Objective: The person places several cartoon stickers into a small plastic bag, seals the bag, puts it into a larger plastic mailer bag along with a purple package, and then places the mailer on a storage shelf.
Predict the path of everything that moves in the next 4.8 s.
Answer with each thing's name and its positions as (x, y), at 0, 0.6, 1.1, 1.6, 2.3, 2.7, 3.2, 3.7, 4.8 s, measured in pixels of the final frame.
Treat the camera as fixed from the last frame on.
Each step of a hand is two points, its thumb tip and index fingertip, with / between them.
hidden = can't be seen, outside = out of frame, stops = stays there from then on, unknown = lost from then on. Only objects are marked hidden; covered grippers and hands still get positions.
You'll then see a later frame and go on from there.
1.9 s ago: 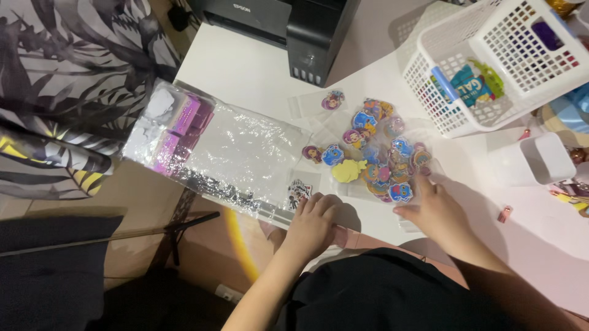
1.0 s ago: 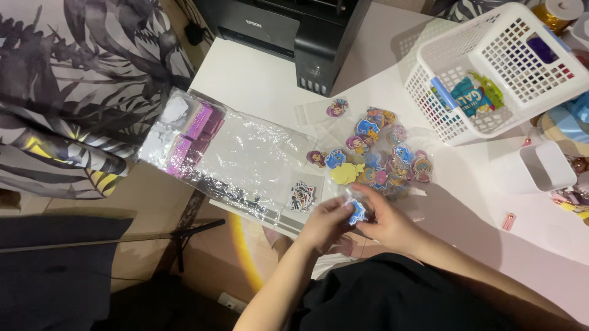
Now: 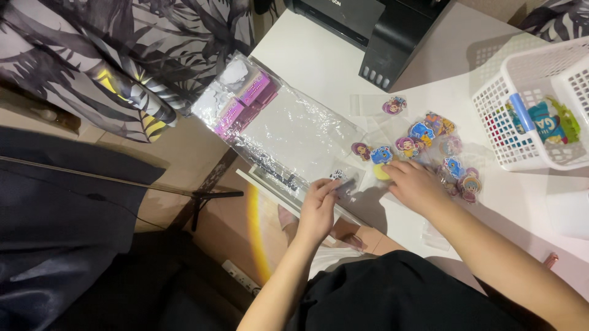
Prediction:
blue cartoon sticker in clear sleeve: (346, 189) (344, 194) (360, 186) hidden hidden hidden hidden hidden hidden
small clear bag of pastel yellow-backed stickers: (383, 171) (422, 161) (385, 182) (361, 196) (382, 196) (389, 209) (366, 209) (364, 212) (355, 226)
left hand: (333, 193)/(340, 183) (331, 169)/(334, 174) (324, 168)/(335, 157) (353, 185)/(346, 174) (373, 197)/(361, 183) (378, 210)/(374, 197) (359, 198)/(358, 170) (360, 200)/(363, 160) (358, 211)/(360, 169)
right hand: (391, 186)/(385, 169) (431, 164)/(453, 130) (388, 185)/(395, 168) (358, 206)/(365, 180) (380, 187)/(385, 173) (414, 173)/(417, 171) (421, 230)/(396, 211) (399, 234)/(383, 214) (398, 222)/(375, 214)

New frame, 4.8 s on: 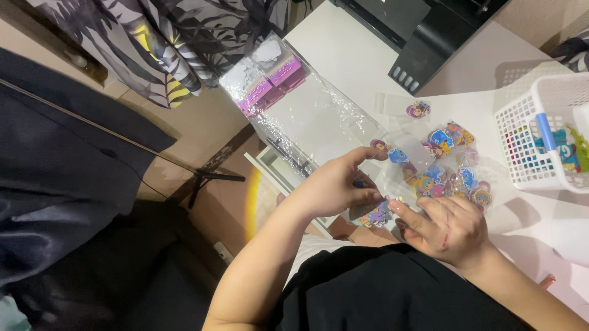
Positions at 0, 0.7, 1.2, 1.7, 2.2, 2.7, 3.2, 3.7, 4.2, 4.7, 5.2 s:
small clear bag of pastel yellow-backed stickers: (374, 211) (369, 207) (372, 211) (372, 220) (387, 213) (394, 215) (399, 215) (399, 218) (400, 219) (404, 228) (408, 233)
left hand: (378, 197)/(386, 158) (373, 205)/(371, 167) (371, 206)/(368, 173) (375, 208)/(372, 207) (380, 194)/(368, 200) (388, 202)/(386, 205) (393, 207)/(390, 209) (388, 204)/(384, 203) (390, 205)/(389, 201) (394, 218)/(393, 211) (398, 218)/(395, 216)
right hand: (412, 217)/(393, 204) (393, 221)/(384, 198) (391, 223)/(383, 203) (391, 226)/(380, 209) (391, 224)/(395, 199) (431, 223)/(413, 212) (413, 216)/(405, 210) (405, 217)/(404, 220) (404, 218)/(402, 213) (418, 222)/(410, 220) (415, 221)/(406, 224)

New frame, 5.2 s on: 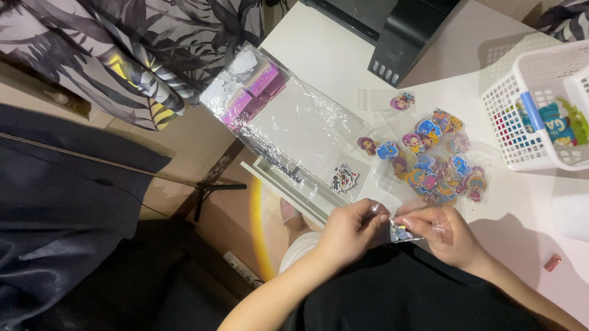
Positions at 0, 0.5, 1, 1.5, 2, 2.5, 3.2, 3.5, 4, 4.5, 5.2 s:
small clear bag of pastel yellow-backed stickers: (399, 230) (389, 218) (389, 221) (389, 232) (391, 245) (383, 235) (391, 242) (399, 237) (404, 236) (401, 242) (396, 243)
left hand: (386, 216)/(384, 214) (390, 214)/(387, 211) (390, 217)/(390, 216) (389, 219)/(389, 221) (394, 229)/(392, 225) (379, 219)/(378, 214) (389, 225)/(386, 220) (392, 220)/(389, 225) (399, 222)/(402, 221) (396, 223)/(397, 222) (385, 214)/(386, 200)
right hand: (404, 217)/(396, 220) (390, 220)/(389, 216) (396, 222)/(397, 217) (400, 225)/(400, 223) (406, 233)/(406, 228) (414, 228)/(406, 219) (414, 232)/(402, 227) (411, 229)/(404, 224) (409, 229)/(408, 221) (408, 230)/(408, 227) (416, 231)/(413, 230)

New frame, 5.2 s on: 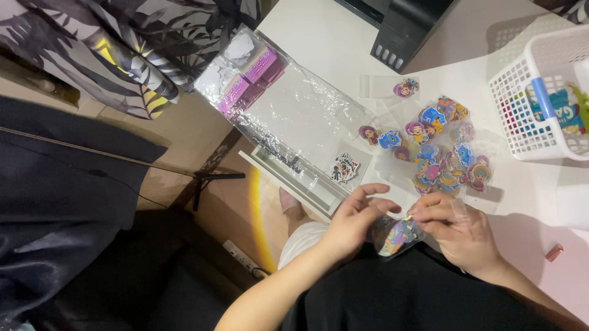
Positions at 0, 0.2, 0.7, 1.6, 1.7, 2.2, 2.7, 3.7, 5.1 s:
blue cartoon sticker in clear sleeve: hidden (371, 197) (356, 164) stops
small clear bag of pastel yellow-backed stickers: (399, 235) (399, 231) (422, 223) (423, 226) (423, 225) (422, 228) (422, 237) (421, 250) (418, 224)
left hand: (387, 205)/(388, 191) (367, 179)/(363, 164) (420, 180)/(418, 174) (418, 207)/(420, 215) (416, 208)/(420, 212) (420, 218)/(425, 214) (421, 222)/(425, 224) (423, 230)/(421, 238) (406, 232)/(421, 203)
right hand: (419, 223)/(416, 222) (425, 220)/(423, 213) (449, 215)/(449, 206) (439, 222)/(433, 214) (435, 224)/(431, 214) (434, 219)/(433, 215) (436, 221)/(433, 222) (432, 235)/(430, 239) (433, 222)/(428, 221)

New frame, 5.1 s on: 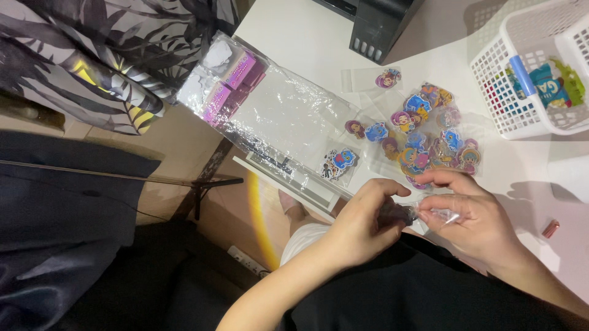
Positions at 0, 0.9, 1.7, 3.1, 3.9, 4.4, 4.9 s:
small clear bag of pastel yellow-backed stickers: (407, 215) (420, 212) (418, 221) (386, 202) (400, 218) (394, 222) (392, 213)
purple cartoon sticker: hidden hidden hidden (455, 200) (434, 232) (442, 237) (445, 207)
left hand: (396, 225)/(407, 194) (405, 221)/(402, 201) (396, 230)/(408, 217) (387, 214)/(380, 194) (396, 204)/(403, 199) (392, 204)/(408, 196) (385, 203)/(392, 182)
right hand: (422, 212)/(418, 211) (452, 223)/(445, 212) (437, 218)/(434, 215) (481, 189)/(471, 188) (450, 211)/(419, 200) (451, 212)/(412, 203) (447, 201)/(444, 205)

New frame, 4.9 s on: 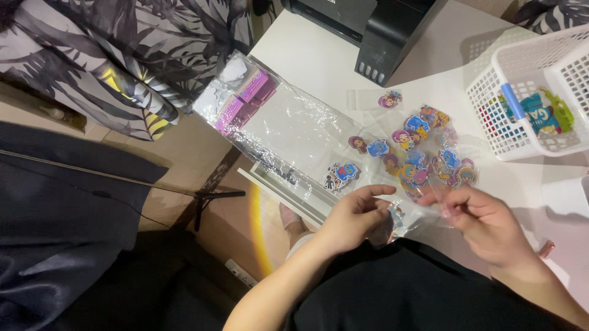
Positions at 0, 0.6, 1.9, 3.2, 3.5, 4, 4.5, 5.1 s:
small clear bag of pastel yellow-backed stickers: (394, 222) (391, 224) (392, 228) (388, 224) (383, 223) (380, 223) outside outside
purple cartoon sticker: (444, 216) (447, 192) (411, 219) hidden hidden hidden hidden hidden
left hand: (387, 212)/(394, 192) (386, 220)/(393, 201) (390, 219)/(398, 199) (381, 220)/(379, 199) (378, 217)/(375, 201) (372, 220)/(369, 201) (343, 196)/(343, 184) (328, 197)/(327, 198)
right hand: (446, 211)/(443, 215) (467, 182)/(474, 175) (429, 209)/(432, 203) (402, 217)/(401, 215) (411, 206)/(420, 190) (386, 228)/(392, 212) outside (428, 174)/(429, 169)

